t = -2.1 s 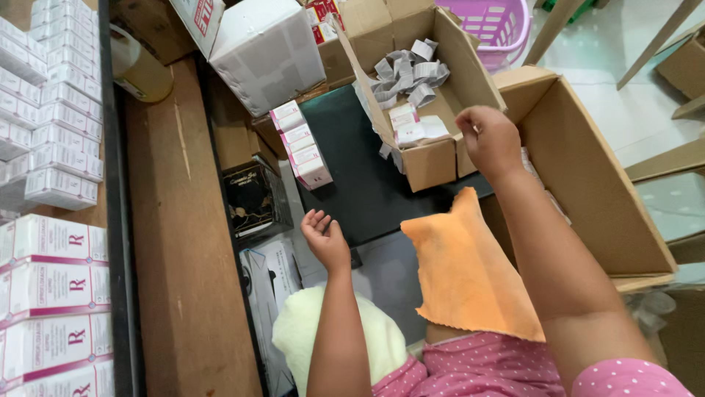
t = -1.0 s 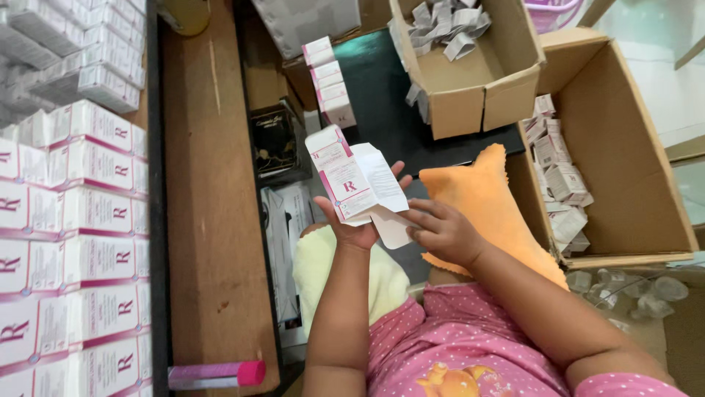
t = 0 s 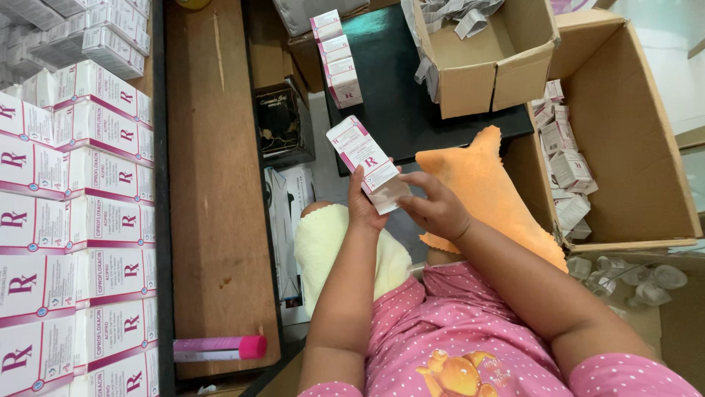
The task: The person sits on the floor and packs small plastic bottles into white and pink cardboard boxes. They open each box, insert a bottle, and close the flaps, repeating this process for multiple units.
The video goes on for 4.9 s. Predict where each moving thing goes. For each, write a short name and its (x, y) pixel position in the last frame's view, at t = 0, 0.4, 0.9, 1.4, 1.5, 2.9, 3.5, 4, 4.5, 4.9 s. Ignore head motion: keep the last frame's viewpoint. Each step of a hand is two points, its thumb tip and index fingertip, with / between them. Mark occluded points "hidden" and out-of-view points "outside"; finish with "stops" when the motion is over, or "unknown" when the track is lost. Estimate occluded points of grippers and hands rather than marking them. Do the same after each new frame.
white and pink medicine carton: (366, 162) (376, 163) (383, 159) (383, 154) (382, 156) (332, 134) (405, 102) stops
small clear plastic bottle: hidden hidden hidden hidden hidden hidden (495, 381) (495, 381) (519, 347) (498, 343)
left hand: (357, 167)/(375, 155) (364, 163)/(387, 157) (370, 162)/(396, 157) (373, 160)/(394, 152) (371, 159)/(395, 153) (369, 154)/(330, 139) (607, 263)/(639, 218) (597, 314)/(618, 287) (584, 316)/(600, 294) (588, 315)/(600, 294)
right hand: (401, 205)/(399, 198) (405, 214)/(394, 209) (395, 216)/(395, 204) (402, 200)/(399, 187) (402, 199)/(399, 187) (505, 204)/(509, 195) (544, 360)/(548, 353) (501, 361)/(513, 363) (535, 352)/(557, 354) (511, 341)/(527, 352)

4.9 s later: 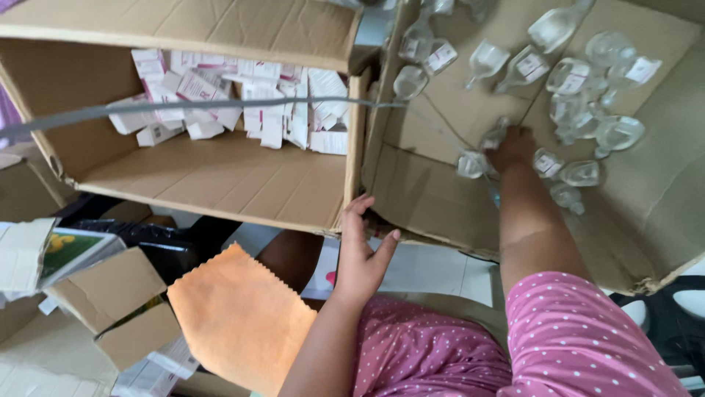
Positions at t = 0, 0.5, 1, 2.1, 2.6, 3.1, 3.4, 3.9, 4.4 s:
small clear plastic bottle: (496, 133) (508, 115) (308, 140) (215, 378) outside outside outside outside outside
left hand: (395, 235)/(371, 200) (379, 241)/(358, 210) outside outside outside outside outside outside outside
right hand: (484, 149)/(512, 122) (481, 124)/(520, 116) (256, 258)/(249, 273) unknown

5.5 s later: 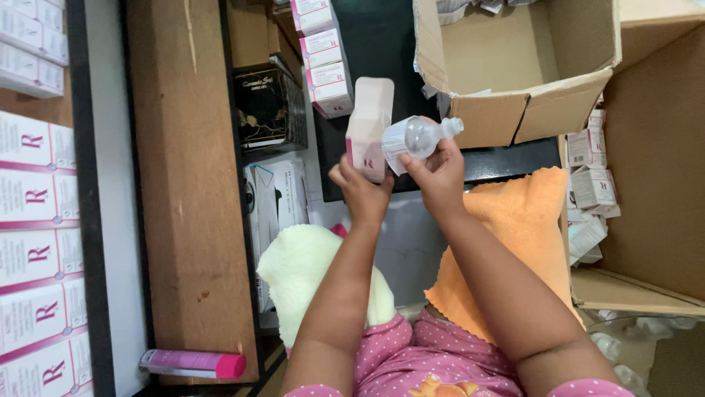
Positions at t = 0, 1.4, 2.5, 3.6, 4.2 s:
white and pink medicine carton: (368, 138) (400, 160) (398, 158) (403, 154) (398, 152)
small clear plastic bottle: (419, 137) (392, 156) (390, 154) hidden hidden
left hand: (393, 173)/(346, 153) (376, 168)/(371, 145) (388, 169)/(361, 141) (403, 181)/(393, 161) (392, 176)/(367, 141)
right hand: (401, 157)/(416, 120) (390, 174)/(404, 137) (401, 176)/(403, 142) (423, 151)/(423, 130) (404, 167)/(392, 153)

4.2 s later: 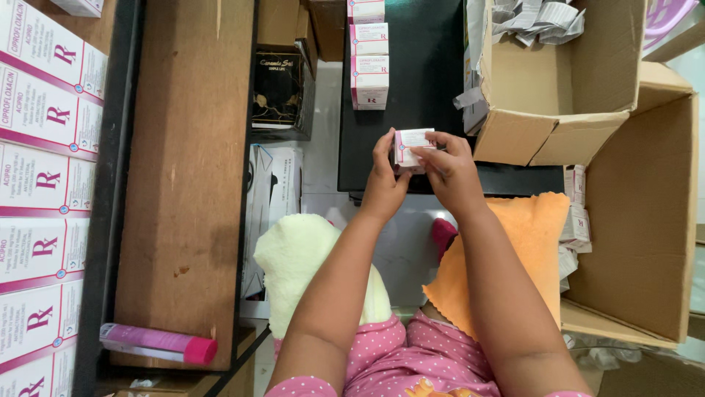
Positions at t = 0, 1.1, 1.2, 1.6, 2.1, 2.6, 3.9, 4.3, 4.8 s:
white and pink medicine carton: (414, 150) (350, 128) (343, 122) (361, 102) stops
small clear plastic bottle: hidden hidden hidden hidden (529, 352) (487, 327) hidden (647, 302) (385, 217)
left hand: (408, 172)/(390, 132) (361, 160)/(333, 156) (359, 158)/(333, 153) (433, 166)/(427, 147) (618, 268)/(634, 258) (601, 284)/(611, 277) (620, 285)/(629, 280) (633, 271)/(650, 241) (413, 233)/(391, 184)
right hand: (425, 162)/(416, 146) (367, 154)/(369, 143) (366, 157)/(369, 134) (577, 245)/(584, 231) (557, 357)/(557, 352) (479, 329)/(495, 329) (504, 313)/(505, 310) (644, 310)/(651, 299) (438, 239)/(420, 211)

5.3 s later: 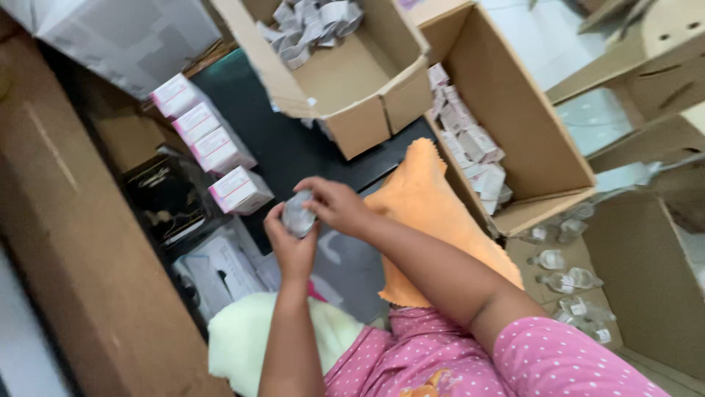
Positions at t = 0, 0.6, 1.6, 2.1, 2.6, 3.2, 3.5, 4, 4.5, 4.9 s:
small clear plastic bottle: (298, 214) (286, 164) (314, 162) (314, 162) (314, 162) (314, 162) (314, 162) (343, 163) (350, 175) (345, 178)
small clear plastic bottle: (549, 260) (549, 260) (549, 260) (549, 260) (549, 260) (563, 279) (611, 235) (396, 181) (369, 167) (363, 158)
folded white paper leaflet: hidden hidden hidden hidden hidden hidden hidden hidden (387, 17) (391, 31)
left hand: (317, 220)/(282, 206) (299, 207)/(269, 199) (540, 219)/(544, 213) (541, 231)/(547, 224) (535, 215)/(538, 208) (555, 212)/(565, 203) (462, 194)/(462, 181) (344, 179)/(348, 152) (355, 170)/(341, 163) (348, 178)/(339, 161)
right hand: (308, 205)/(302, 187) (299, 181)/(291, 145) (640, 278)/(653, 269) (514, 282)/(522, 271) (501, 263)/(511, 253) (567, 264)/(575, 267) (614, 237)/(624, 233) (408, 185)/(405, 173) (375, 162)/(369, 146) (381, 74)/(375, 57)

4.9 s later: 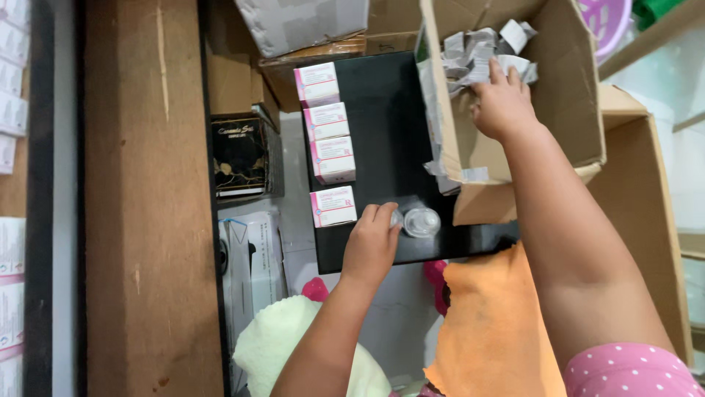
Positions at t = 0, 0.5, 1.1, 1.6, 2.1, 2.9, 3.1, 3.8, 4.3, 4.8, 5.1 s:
small clear plastic bottle: (394, 218) (407, 221) (396, 253) (413, 253) (418, 253) (335, 217) (335, 214) (327, 197) (327, 195) (325, 193) (359, 184)
folded white paper leaflet: (509, 69) (590, 75) (423, 249) (418, 278) (431, 280) (381, 240) (383, 227) (362, 181) (363, 176) (354, 176) (377, 169)
white and pink medicine carton: hidden hidden hidden hidden hidden (551, 207) (551, 207) (551, 207) (556, 209) (560, 218) (607, 233)
left hand: (400, 227)/(396, 205) (399, 227)/(403, 206) (393, 261)/(403, 245) (407, 267)/(406, 241) (412, 257)/(395, 224) (384, 252)/(342, 212) (382, 231)/(340, 206) (370, 209)/(327, 198) (370, 203)/(329, 194) (361, 206)/(325, 198) (384, 204)/(346, 188)
right hand: (475, 111)/(475, 89) (596, 79)/(612, 80) (430, 230)/(424, 205) (428, 231)/(418, 225) (410, 282)/(419, 232) (425, 282)/(431, 226) (607, 235)/(610, 230) (516, 234)/(519, 229) (540, 224)/(551, 224) (596, 223)/(585, 221) (644, 240)/(632, 235)

